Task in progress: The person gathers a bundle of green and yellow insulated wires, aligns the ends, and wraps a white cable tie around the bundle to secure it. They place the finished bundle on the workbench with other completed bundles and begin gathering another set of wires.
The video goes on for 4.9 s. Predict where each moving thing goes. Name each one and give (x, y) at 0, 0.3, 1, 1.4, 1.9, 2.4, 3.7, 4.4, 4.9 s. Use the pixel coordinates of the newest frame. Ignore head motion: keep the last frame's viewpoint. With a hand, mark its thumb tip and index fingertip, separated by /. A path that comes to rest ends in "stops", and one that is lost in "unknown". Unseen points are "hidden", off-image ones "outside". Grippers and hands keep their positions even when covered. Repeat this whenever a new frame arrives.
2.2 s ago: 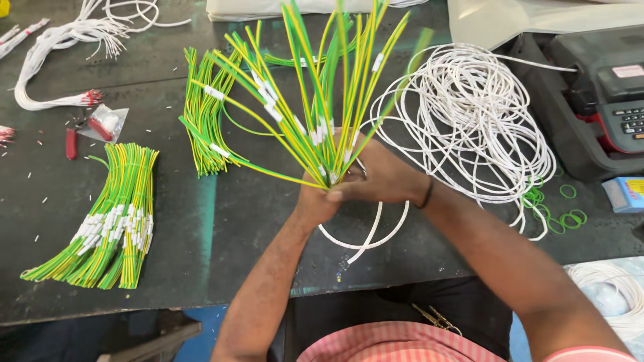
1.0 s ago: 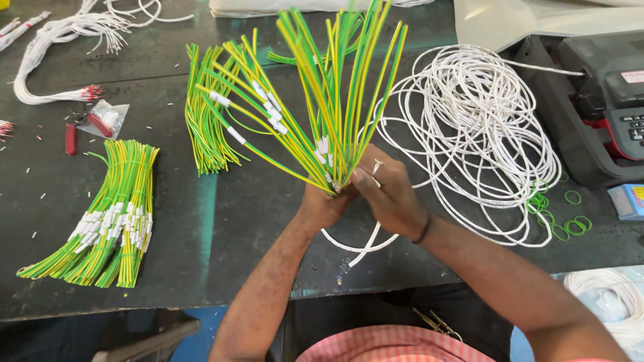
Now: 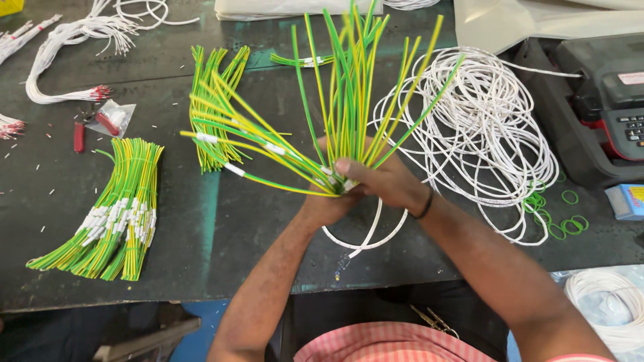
green and yellow wire bundle: (337, 136) (334, 127) (336, 125) (321, 113) (331, 118) (330, 121) (349, 116) (349, 116) (356, 114)
left hand: (366, 191)/(364, 171) (359, 193)/(360, 169) (284, 196)/(319, 143) (240, 49)/(254, 26) (321, 152)/(314, 137) (227, 60)/(230, 41) (336, 147)/(328, 131) (330, 142)/(319, 125) (335, 148)/(324, 135)
right hand: (339, 166)/(322, 143) (325, 182)/(319, 147) (326, 200)/(317, 188) (307, 177)/(307, 173) (314, 179)/(307, 161) (319, 185)/(318, 176) (331, 190)/(324, 157) (338, 190)/(322, 154) (337, 191)/(319, 153)

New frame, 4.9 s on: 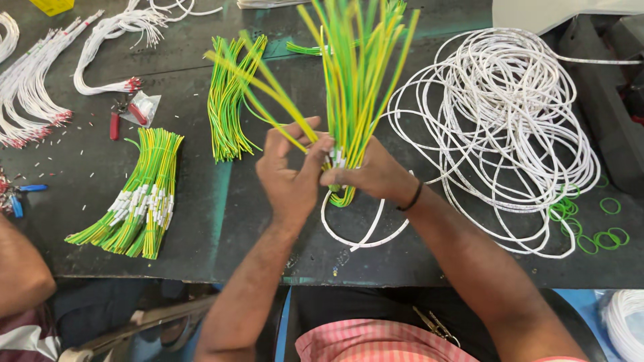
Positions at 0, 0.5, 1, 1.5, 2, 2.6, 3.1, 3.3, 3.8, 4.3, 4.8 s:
green and yellow wire bundle: (347, 111) (350, 114) (315, 129) (297, 142) (299, 143) (287, 140) (286, 138) (289, 138) (298, 141) (299, 138) (308, 139)
left hand: (325, 145)/(314, 131) (337, 153)/(320, 148) (316, 76)/(328, 29) (271, 48)/(290, 31) (293, 61)/(304, 70) (279, 84)/(285, 94) (268, 76)/(279, 84) (274, 77)/(288, 78) (294, 96)/(318, 71) (290, 85)/(304, 63) (314, 95)/(329, 70)
right hand: (324, 189)/(309, 150) (325, 187)/(313, 143) (320, 205)/(314, 205) (301, 190)/(294, 197) (281, 164)/(279, 170) (300, 202)/(315, 200) (321, 212)/(310, 191) (323, 189)/(316, 167) (329, 176)/(314, 165) (333, 198)/(329, 190) (321, 171)/(311, 172)

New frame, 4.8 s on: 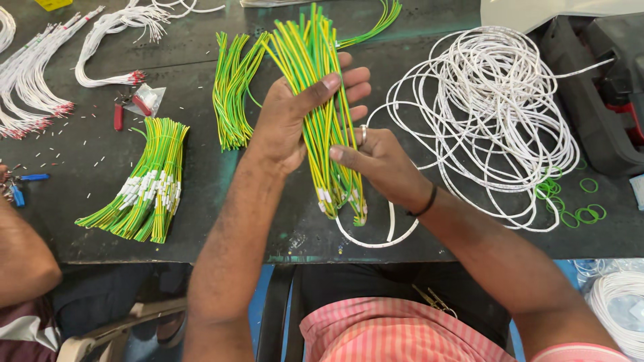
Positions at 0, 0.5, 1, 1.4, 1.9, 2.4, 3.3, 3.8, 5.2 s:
green and yellow wire bundle: (324, 121) (315, 123) (315, 123) (315, 120) (324, 121) (308, 117) (290, 133) (290, 140) (345, 190)
left hand: (332, 77)/(343, 57) (311, 68)/(327, 62) (317, 74)/(334, 70) (312, 71)/(326, 59) (325, 75)/(333, 56) (281, 64)/(281, 48) (241, 90)/(253, 92) (261, 74)/(276, 74) (371, 215)/(365, 200)
right hand: (335, 151)/(325, 153) (334, 191)/(325, 182) (327, 184)/(313, 184) (337, 191)/(325, 172) (343, 160)/(325, 149) (351, 175)/(352, 142) (342, 175)/(347, 169) (352, 171)/(341, 158) (389, 144)/(349, 116)

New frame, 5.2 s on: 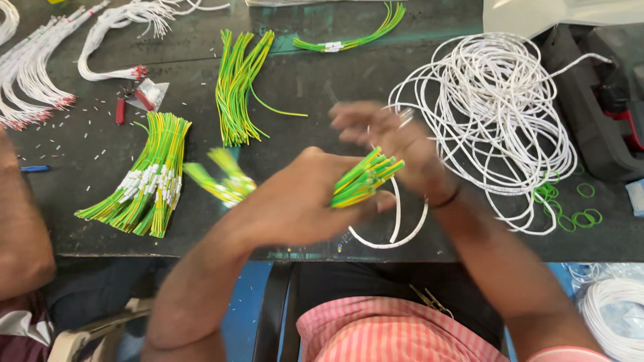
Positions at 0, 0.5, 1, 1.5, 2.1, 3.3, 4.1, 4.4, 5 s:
green and yellow wire bundle: (347, 187) (293, 194) (309, 189) (312, 187) (305, 185) (298, 180) (293, 177) stops
short loop of white sleeve tubing: (387, 243) (387, 243) (387, 243) (387, 243) (387, 243) (374, 242) (375, 238) (376, 238) (378, 243)
left hand: (372, 211)/(367, 197) (377, 195)/(379, 183) (380, 176)/(367, 168) (389, 175)/(369, 164) (377, 163)/(359, 162) (367, 148)/(356, 145) (361, 152)/(359, 135) (359, 157)/(361, 137) (359, 159)/(360, 143)
right hand: (392, 143)/(352, 115) (359, 159)/(341, 139) (367, 136)/(376, 147) (379, 133)/(388, 149) (411, 166)/(420, 158) (404, 232)/(403, 226) (394, 145)/(392, 135) (393, 143)/(392, 140) (391, 143)/(390, 135)

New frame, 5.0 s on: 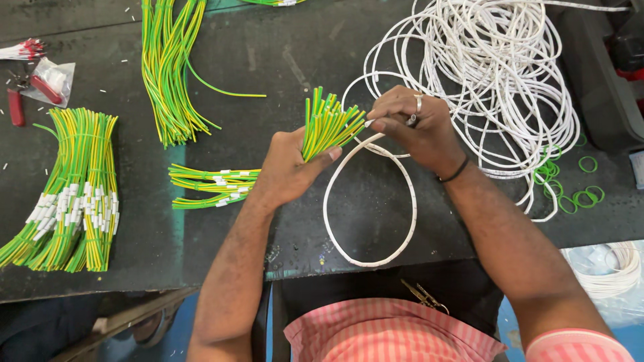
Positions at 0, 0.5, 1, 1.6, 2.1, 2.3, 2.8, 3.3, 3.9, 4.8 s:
short loop of white sleeve tubing: (370, 259) (366, 274) (367, 257) (372, 262) (366, 261) (371, 259) (363, 273) (366, 271) (366, 249) (367, 253)
left hand: (338, 151)/(336, 130) (340, 143)/(341, 122) (336, 151)/(332, 130) (334, 152)/(328, 151) (335, 155)/(333, 145) (337, 155)/(334, 141) (339, 154)/(333, 137) (338, 152)/(338, 136) (336, 150)/(330, 134) (335, 150)/(331, 135)
right hand: (375, 128)/(373, 118) (360, 146)/(356, 142) (387, 115)/(379, 109) (374, 130)/(376, 124) (379, 129)/(376, 121) (378, 134)/(377, 130) (353, 150)/(352, 147) (355, 148)/(357, 146) (386, 115)/(374, 106) (373, 126)/(371, 120)

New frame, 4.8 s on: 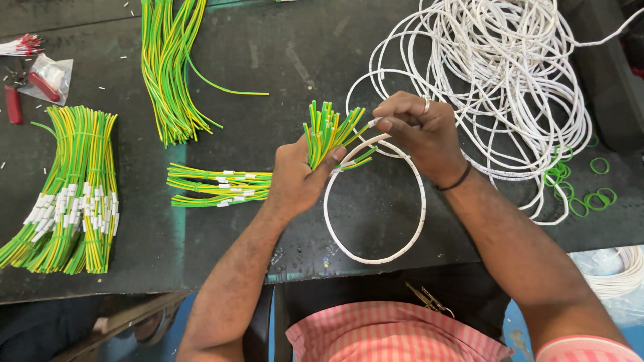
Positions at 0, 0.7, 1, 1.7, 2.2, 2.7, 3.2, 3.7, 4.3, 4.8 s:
short loop of white sleeve tubing: (373, 257) (369, 263) (370, 271) (379, 272) (391, 256) (388, 279) (387, 259) (407, 259) (403, 254) (402, 269)
left hand: (340, 149)/(336, 134) (346, 154)/(343, 133) (341, 149)/(334, 138) (344, 152)/(341, 133) (345, 155)/(341, 145) (349, 157)/(346, 140) (345, 163)/(341, 153) (344, 159)/(341, 150) (347, 159)/(338, 156) (353, 160)/(346, 144)
right hand: (380, 125)/(378, 119) (366, 147)/(360, 144) (378, 130)/(364, 132) (381, 124)/(380, 118) (384, 125)/(379, 115) (367, 155)/(361, 157) (396, 118)/(387, 107) (381, 135)/(382, 130) (388, 128)/(382, 122) (373, 150)/(371, 145)

